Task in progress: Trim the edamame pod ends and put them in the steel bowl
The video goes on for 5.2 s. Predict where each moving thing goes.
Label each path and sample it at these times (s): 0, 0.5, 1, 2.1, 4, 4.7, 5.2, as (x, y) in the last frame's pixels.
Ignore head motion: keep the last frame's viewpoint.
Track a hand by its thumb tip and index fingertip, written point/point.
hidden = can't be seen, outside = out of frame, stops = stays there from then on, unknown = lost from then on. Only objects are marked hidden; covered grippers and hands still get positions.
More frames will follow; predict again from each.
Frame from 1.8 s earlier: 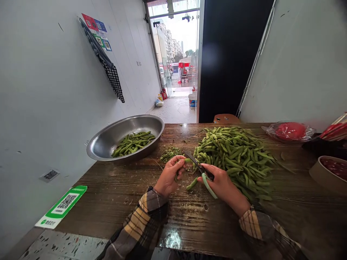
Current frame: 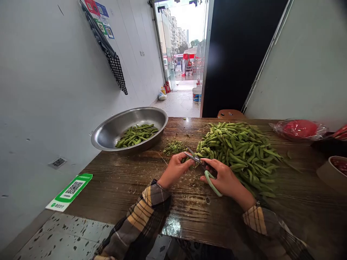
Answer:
scissors with mint green handle: (205, 167) (203, 170) (204, 169) (206, 166) (214, 159) (212, 158) (209, 161)
left hand: (196, 160)/(195, 162) (195, 160)/(194, 163) (196, 160)/(193, 161) (188, 154)/(186, 154) (215, 162)/(220, 160) (188, 148)/(188, 150) (191, 154)/(189, 156)
right hand: (203, 178)/(200, 161) (201, 179)/(198, 161) (202, 175)/(200, 162) (202, 175)/(202, 160) (211, 162)/(212, 152) (208, 163)/(209, 152) (205, 167)/(206, 155)

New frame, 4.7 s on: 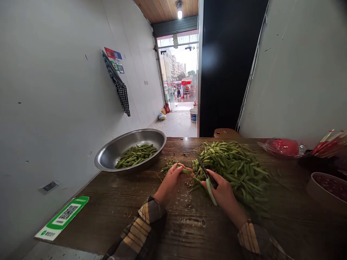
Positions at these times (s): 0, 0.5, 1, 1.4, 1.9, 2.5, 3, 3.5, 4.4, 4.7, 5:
scissors with mint green handle: (207, 176) (204, 179) (204, 181) (202, 181) (204, 180) (203, 182) (201, 184) (200, 186) (204, 182) stops
small bunch of edamame pods: (185, 170) (182, 172) (182, 174) (181, 175) (184, 174) (180, 174) (182, 176) (182, 176) (181, 166) (186, 171) (186, 172)
left hand: (184, 166)/(184, 168) (186, 172)/(185, 175) (187, 173)/(187, 175) (189, 174)/(185, 177) (189, 176)/(190, 173) (189, 174)/(188, 173) (191, 176)/(191, 177) (190, 177)/(190, 178) (180, 169)/(178, 168) (185, 173)/(183, 171) (185, 170)/(186, 171)
right hand: (203, 181)/(204, 170) (201, 185)/(201, 174) (201, 186)/(201, 175) (200, 186)/(201, 175) (201, 186)/(202, 175) (200, 189)/(200, 176) (198, 195)/(197, 177) (198, 194)/(197, 179) (200, 191)/(200, 177) (199, 194)/(197, 181) (200, 189)/(196, 182)

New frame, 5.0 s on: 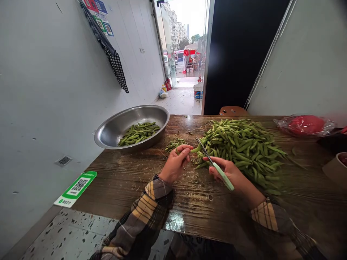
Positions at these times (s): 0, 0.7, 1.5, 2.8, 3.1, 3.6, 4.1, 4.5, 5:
small bunch of edamame pods: (192, 151) (188, 154) (190, 155) (184, 154) (186, 158) (192, 153) (188, 149) (189, 151) (194, 155)
left hand: (191, 149)/(192, 149) (196, 154)/(197, 156) (197, 156)/(196, 160) (185, 146)/(190, 146) (191, 153)/(191, 153) (197, 156)/(198, 154) (193, 152)/(192, 151) (195, 153)/(192, 153) (200, 156)/(197, 158)
right hand: (208, 168)/(202, 160) (205, 176)/(203, 158) (205, 175)/(202, 162) (207, 166)/(206, 155) (206, 169)/(206, 156) (207, 172)/(205, 158) stops

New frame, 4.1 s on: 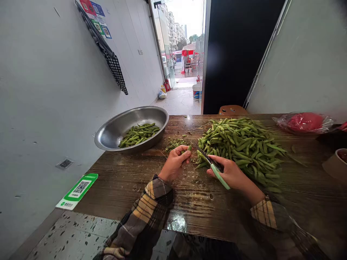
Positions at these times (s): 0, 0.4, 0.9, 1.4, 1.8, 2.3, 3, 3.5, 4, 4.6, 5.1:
scissors with mint green handle: (211, 164) (210, 165) (208, 165) (212, 160) (209, 163) (210, 163) (218, 152) (215, 157) (210, 162) (211, 164) (213, 160)
small bunch of edamame pods: (188, 149) (189, 151) (194, 155) (190, 151) (190, 151) (194, 152) hidden hidden hidden hidden hidden
green edamame pod: hidden hidden hidden hidden hidden hidden (207, 159) (194, 151) (190, 155) (190, 155) (194, 150)
left hand: (192, 152)/(192, 151) (195, 153)/(192, 153) (200, 156)/(197, 158) (192, 151)/(190, 150) (192, 151)/(190, 150) (195, 152)/(192, 152) (205, 163)/(209, 160) (196, 151)/(194, 151) (199, 155)/(195, 156) (197, 156)/(196, 157) (193, 150)/(189, 150)
right hand: (207, 171)/(206, 157) (207, 174)/(204, 159) (206, 172)/(204, 158) (208, 166)/(208, 156) (206, 173)/(204, 157) (207, 169)/(205, 157) (213, 158)/(213, 148) (210, 163)/(210, 151) (207, 172)/(205, 155) (208, 171)/(205, 160) (209, 169)/(209, 155)

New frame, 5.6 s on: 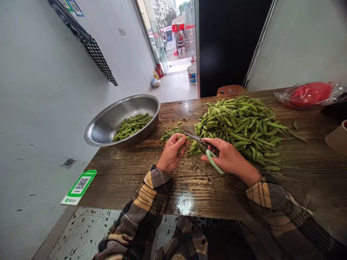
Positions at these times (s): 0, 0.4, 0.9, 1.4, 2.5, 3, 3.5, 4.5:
scissors with mint green handle: (206, 147) (205, 146) (207, 146) (211, 140) (207, 146) (206, 149) (206, 150) (206, 147)
left hand: (187, 138)/(185, 139) (188, 138)/(184, 140) (182, 137)/(181, 137) (138, 115)/(130, 104) (188, 138)/(189, 139) (193, 142)/(195, 145) (192, 142)/(193, 148) (186, 140)/(186, 136)
right hand: (203, 157)/(202, 141) (202, 157)/(201, 141) (203, 152)/(203, 140) (208, 145)/(208, 134) (203, 154)/(203, 139) (203, 160)/(200, 142) (203, 158)/(201, 145) (202, 156)/(202, 141)

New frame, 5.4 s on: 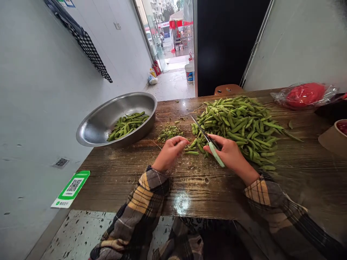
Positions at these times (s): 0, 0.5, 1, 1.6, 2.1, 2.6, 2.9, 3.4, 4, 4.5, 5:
scissors with mint green handle: (209, 141) (207, 142) (201, 150) (201, 151) (205, 145) (201, 149) (202, 147) (208, 142) (208, 141) (205, 145) (203, 149)
green edamame pod: (187, 143) (184, 145) (182, 143) (181, 143) (178, 138) (180, 138) (185, 141) (175, 139) hidden hidden hidden
green edamame pod: hidden hidden hidden hidden hidden hidden hidden hidden (188, 147) (184, 136) (182, 142)
left hand: (187, 142)/(189, 144) (190, 147)/(187, 146) (190, 143)/(189, 143) (190, 145)/(190, 146) (178, 136)/(175, 136) (180, 137)/(177, 136) (187, 140)/(184, 140) (176, 135)/(175, 137) (188, 151)/(190, 150) (183, 139)/(183, 139) (189, 142)/(189, 142)
right hand: (204, 147)/(205, 136) (203, 149)/(203, 137) (200, 161)/(196, 143) (199, 161)/(196, 147) (200, 155)/(200, 141) (198, 160)/(197, 143) (199, 156)/(199, 143) (204, 149)/(204, 138) (203, 148)/(204, 137) (201, 155)/(201, 140) (199, 158)/(199, 143)

